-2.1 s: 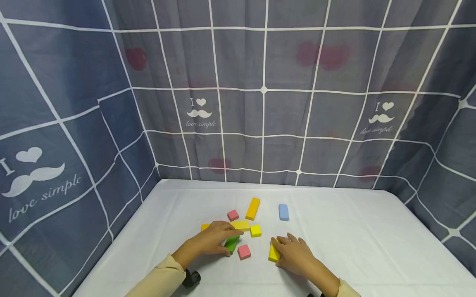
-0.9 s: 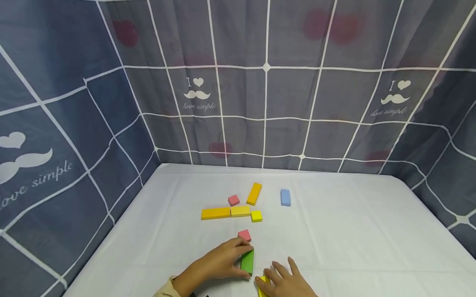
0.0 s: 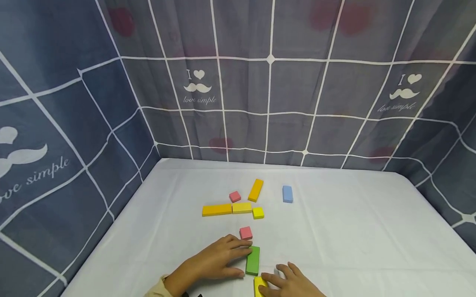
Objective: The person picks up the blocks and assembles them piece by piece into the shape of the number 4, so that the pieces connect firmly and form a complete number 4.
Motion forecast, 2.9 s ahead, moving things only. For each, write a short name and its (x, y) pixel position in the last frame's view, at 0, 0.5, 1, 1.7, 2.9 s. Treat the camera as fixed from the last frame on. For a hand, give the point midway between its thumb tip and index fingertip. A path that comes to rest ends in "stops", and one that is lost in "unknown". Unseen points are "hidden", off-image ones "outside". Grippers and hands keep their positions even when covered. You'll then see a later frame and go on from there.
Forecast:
left hand: (248, 268) (250, 269) (250, 268) (252, 270) outside

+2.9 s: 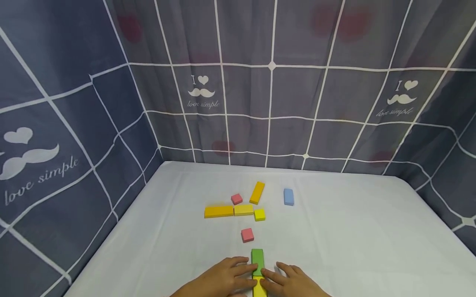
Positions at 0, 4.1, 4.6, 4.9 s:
right hand: outside (239, 249) (244, 243) (248, 243)

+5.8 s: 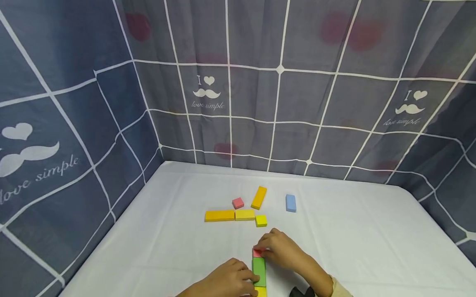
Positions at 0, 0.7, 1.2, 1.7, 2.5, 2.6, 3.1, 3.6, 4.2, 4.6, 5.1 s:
left hand: outside outside outside outside (268, 294) outside outside outside outside outside outside

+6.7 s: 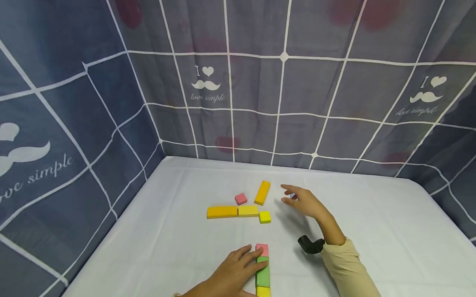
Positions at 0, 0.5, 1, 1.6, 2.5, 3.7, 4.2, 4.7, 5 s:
light blue rectangular block: (297, 197) (297, 197) (293, 200) (287, 233) (278, 250) stops
right hand: (280, 198) (293, 194) (290, 206) (287, 239) (278, 258) (275, 263) (276, 271) (273, 277) (271, 280)

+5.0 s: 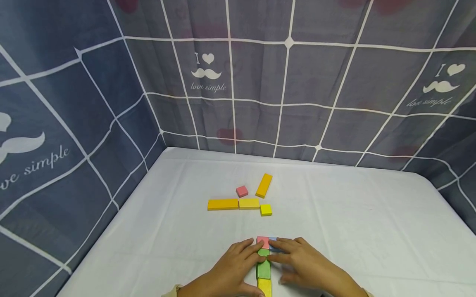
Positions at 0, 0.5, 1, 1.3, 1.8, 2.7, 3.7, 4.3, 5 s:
left hand: (264, 282) (264, 281) (265, 280) (265, 281) (264, 281) (265, 281) (258, 249) (254, 217) (253, 219)
right hand: (271, 275) (268, 275) (266, 279) (265, 280) (264, 281) (264, 282) (268, 286) stops

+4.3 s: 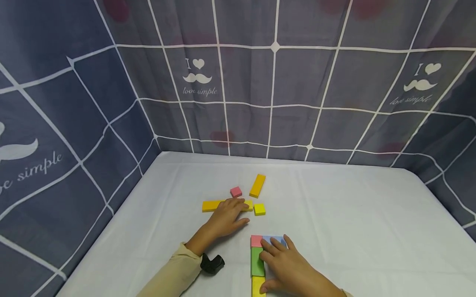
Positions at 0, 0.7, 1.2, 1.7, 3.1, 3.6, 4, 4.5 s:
pale yellow rectangular block: (246, 205) (246, 206) (245, 221) (242, 234) (244, 241) stops
left hand: (247, 216) (247, 219) (243, 235) (240, 250) (243, 255) stops

